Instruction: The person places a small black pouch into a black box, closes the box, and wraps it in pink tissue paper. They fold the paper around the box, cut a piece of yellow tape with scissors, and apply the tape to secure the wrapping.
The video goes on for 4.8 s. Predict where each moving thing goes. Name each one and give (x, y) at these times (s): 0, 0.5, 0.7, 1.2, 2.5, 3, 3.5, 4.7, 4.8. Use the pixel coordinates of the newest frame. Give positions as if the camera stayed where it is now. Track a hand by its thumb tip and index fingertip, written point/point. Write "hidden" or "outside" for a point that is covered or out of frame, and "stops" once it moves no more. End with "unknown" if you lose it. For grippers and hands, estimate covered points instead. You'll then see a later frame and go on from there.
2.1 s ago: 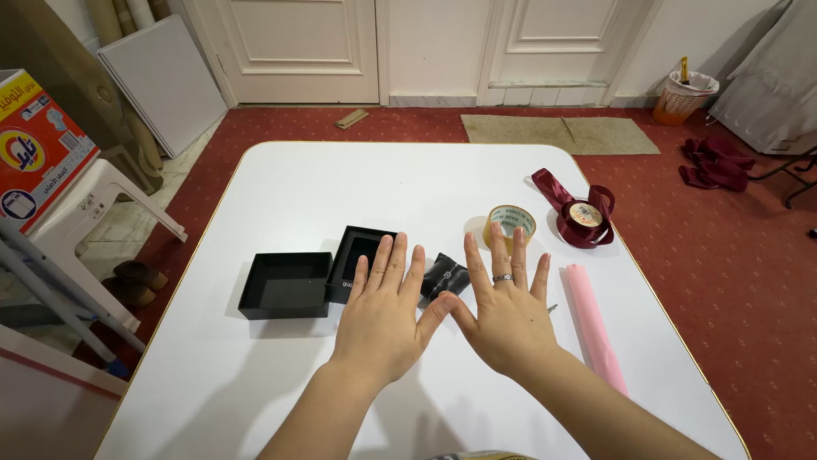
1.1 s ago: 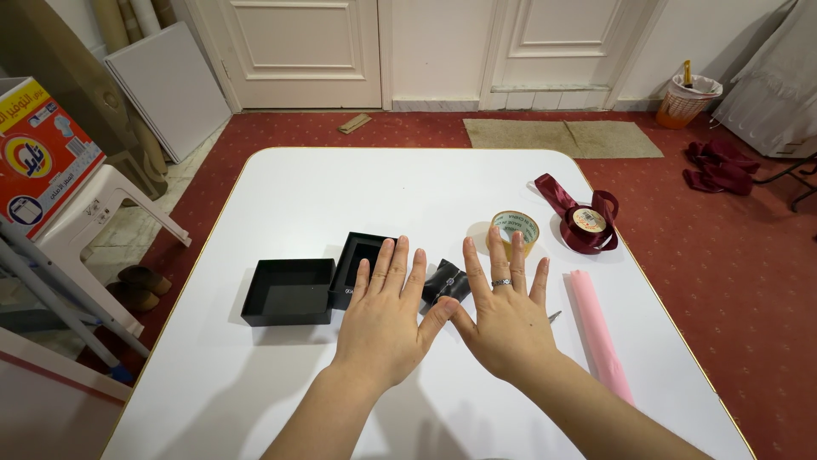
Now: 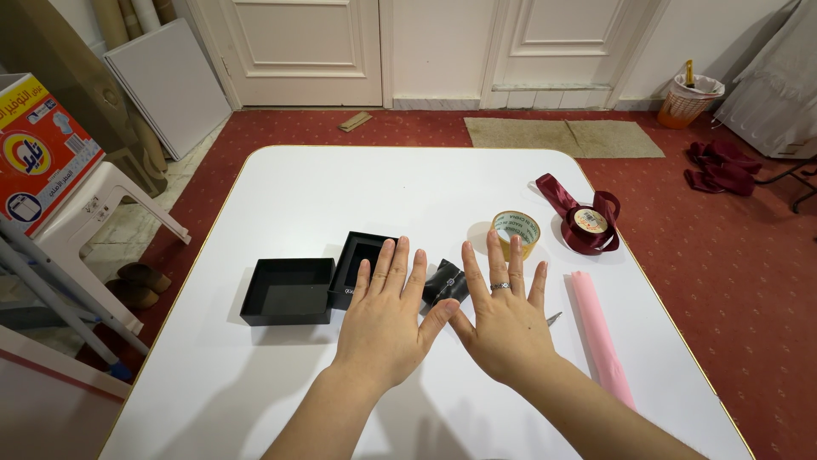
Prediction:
small black cushion pouch with bracelet: (446, 282) (446, 282) (446, 282) (446, 282) (446, 282) (449, 284) (436, 311) (375, 297) (369, 295)
left hand: (452, 306)/(418, 254) (452, 306)/(417, 256) (452, 307)/(417, 256) (454, 303)/(421, 254) (441, 314)/(424, 316) (445, 293)/(434, 298) (428, 299)/(415, 273) (375, 297)/(382, 286) (375, 296)/(377, 283)
right hand: (445, 308)/(465, 242) (444, 307)/(465, 243) (444, 306)/(465, 244) (446, 306)/(468, 247) (462, 293)/(486, 258) (460, 298)/(481, 269) (446, 314)/(453, 307) (432, 270)/(423, 278) (436, 271)/(422, 277)

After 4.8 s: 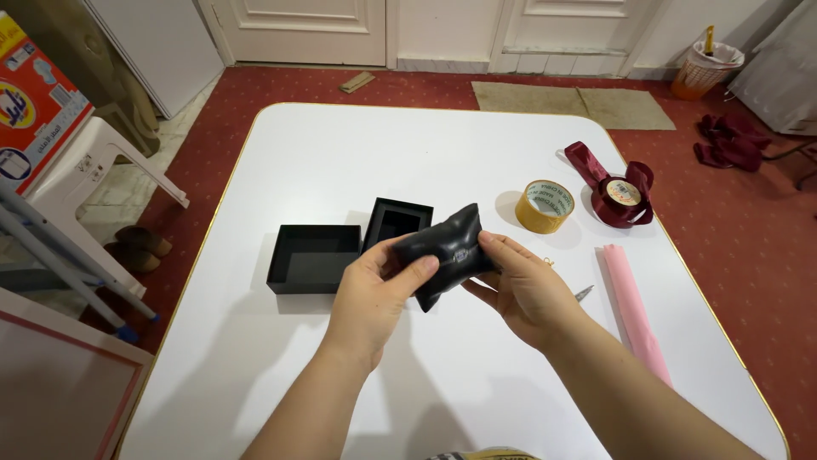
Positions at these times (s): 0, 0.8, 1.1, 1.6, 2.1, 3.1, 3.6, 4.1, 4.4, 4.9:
small black cushion pouch with bracelet: (444, 256) (460, 291) (448, 278) (386, 231) (381, 202) (397, 230) (397, 231) (398, 240) (399, 231) (412, 238)
black watch box base: (396, 224) (396, 224) (396, 224) (396, 224) (397, 243) (393, 241) (396, 236) (396, 241) (398, 237) (406, 240)
left hand: (430, 259)/(426, 246) (442, 268)/(439, 262) (412, 245)/(428, 250) (372, 219)/(347, 205) (376, 196)/(357, 175) (402, 241)/(385, 201) (393, 259)/(385, 218) (401, 264)/(390, 232) (400, 251)/(387, 219) (382, 255)/(381, 253)
right hand: (487, 235)/(470, 242) (479, 281)/(474, 281) (487, 275)/(471, 275) (441, 284)/(440, 270) (418, 275)/(418, 258) (405, 272)/(415, 215) (408, 273)/(409, 221) (411, 279)/(408, 230) (409, 272)/(419, 215) (411, 278)/(420, 235)

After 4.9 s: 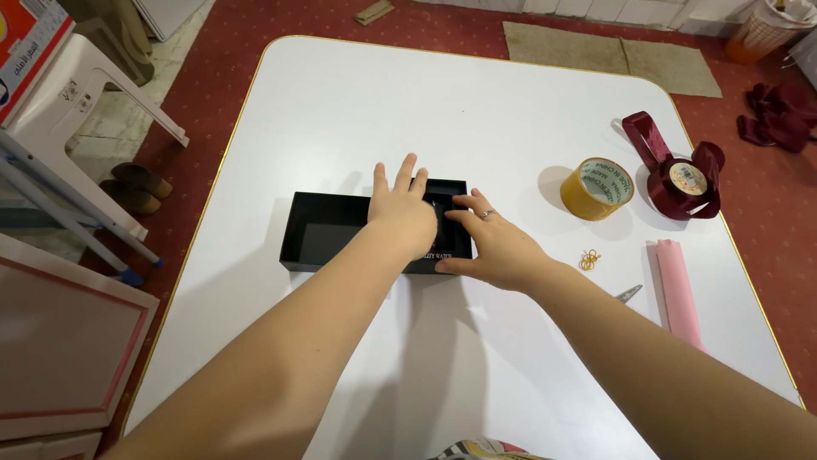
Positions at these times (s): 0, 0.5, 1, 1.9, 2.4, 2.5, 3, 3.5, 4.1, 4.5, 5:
small black cushion pouch with bracelet: (442, 224) (435, 220) (436, 221) (438, 221) (435, 219) (435, 219) (435, 219) (448, 240) hidden hidden hidden
black watch box base: (438, 229) (437, 229) (434, 227) (438, 227) (432, 224) (432, 225) (439, 231) (450, 255) (452, 302) stops
black watch box lid with logo: (329, 230) (329, 230) (329, 230) (329, 230) (329, 230) (329, 230) (331, 243) (270, 224) (452, 247) (466, 242) (462, 233)
left hand: (405, 240)/(403, 236) (422, 238)/(426, 211) (426, 249)/(421, 207) (422, 236)/(423, 225) (345, 258)/(332, 253) (348, 283)/(335, 260) (322, 277)/(328, 264) (248, 222)/(237, 197) (410, 221)/(424, 222) (436, 195)/(426, 190) (427, 210)/(418, 220)
right hand: (439, 272)/(450, 219) (443, 275)/(443, 237) (446, 274)/(456, 255) (449, 272)/(449, 243) (458, 272)/(451, 243) (459, 273)/(453, 242) (465, 312)/(463, 263) (467, 309)/(466, 283) (488, 239)/(491, 221) (512, 250)/(495, 226) (495, 242)/(498, 222)

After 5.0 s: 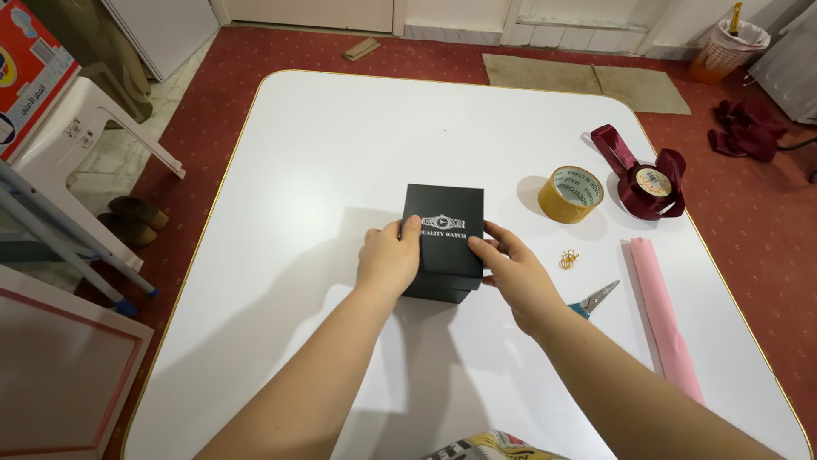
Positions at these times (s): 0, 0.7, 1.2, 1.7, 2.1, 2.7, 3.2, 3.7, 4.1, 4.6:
black watch box base: (437, 286) (437, 286) (438, 292) (450, 288) (461, 284) (466, 293) stops
black watch box lid with logo: (443, 233) (439, 244) (437, 251) (447, 248) (456, 242) (473, 246) stops
pink tissue paper sheet: (664, 321) (664, 321) (664, 321) (664, 321) (671, 347) (709, 294) (660, 293) (657, 291) (676, 304) (646, 319)
pink tissue paper roll: (664, 321) (664, 321) (664, 321) (664, 321) (671, 347) (709, 294) (655, 292) (622, 282) (653, 272) (621, 273)
left hand: (413, 217)/(406, 228) (413, 231)/(406, 247) (413, 241)/(400, 247) (425, 241)/(407, 247) (433, 227)/(407, 226) (617, 269)/(608, 264) (536, 244)/(541, 246) (548, 250)/(514, 240) (543, 263)/(509, 232) (542, 273)/(504, 240)
right hand: (475, 242)/(480, 226) (470, 252)/(469, 241) (468, 259)/(465, 249) (501, 261)/(507, 244) (659, 339)/(700, 322) (625, 271)/(603, 260) (586, 251)/(570, 249) (609, 242)/(582, 252) (580, 235)/(582, 237) (545, 241)/(561, 234)

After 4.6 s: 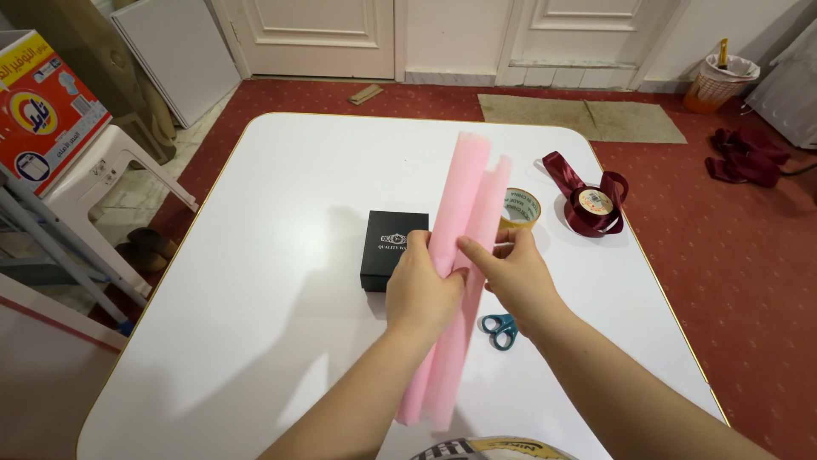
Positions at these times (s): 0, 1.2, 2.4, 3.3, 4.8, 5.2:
pink tissue paper sheet: (466, 284) (452, 277) (417, 282) (309, 283) (390, 231) (404, 215)
pink tissue paper roll: (447, 249) (404, 285) (363, 308) (272, 279) (267, 227) (282, 186)
left hand: (463, 273)/(434, 246) (411, 255)/(432, 251) (379, 289)/(385, 271) (326, 286)/(326, 277) (341, 260)/(329, 238) (326, 210)/(325, 179)
right hand: (469, 246)/(492, 242) (494, 203)/(461, 212) (441, 196)/(419, 205) (369, 236)/(358, 246) (516, 175)/(505, 182) (551, 196)/(541, 196)

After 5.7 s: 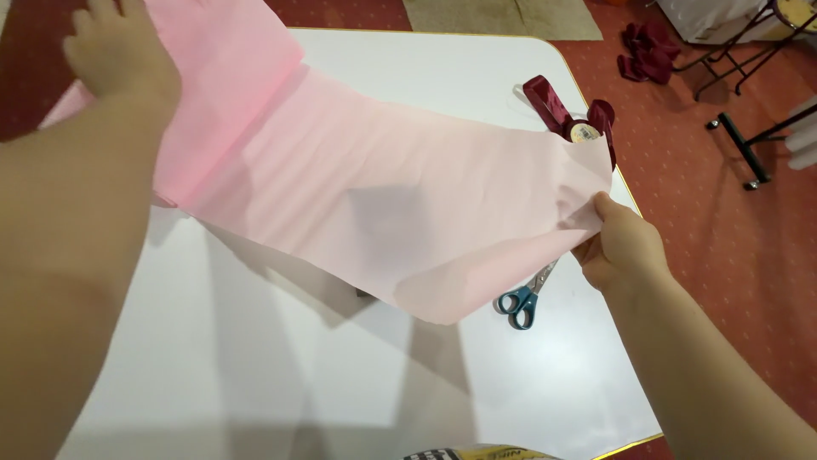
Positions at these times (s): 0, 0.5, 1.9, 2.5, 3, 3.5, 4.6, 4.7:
black watch box base: hidden (374, 279) (395, 268) (248, 350) (198, 383) stops
black watch box lid with logo: (389, 230) (389, 230) (388, 228) (223, 303) (180, 318) stops
pink tissue paper sheet: (402, 198) (458, 199) (582, 198) (432, 156) (409, 313) (393, 322) (418, 311) (411, 310)
pink tissue paper roll: (211, 89) (195, 86) (230, 119) stops
teal-handled scissors: (527, 296) (527, 296) (527, 296) (527, 296) (527, 296) (566, 259) (549, 255) (549, 255)
left hand: (140, 50)/(123, 6) (110, 28)/outside (421, 207)/(368, 156) (269, 304)/(192, 254) (383, 294)/(378, 273) (437, 332)/(409, 285) (418, 305)/(399, 265) (389, 300)/(376, 257)
right hand: (604, 197)/(589, 200) (710, 200)/(691, 198) (711, 52)/(648, 56) (569, 7)/(504, 2) (484, 235)/(483, 237) (536, 258)/(537, 255) (435, 302)/(442, 260) (438, 307)/(445, 260)

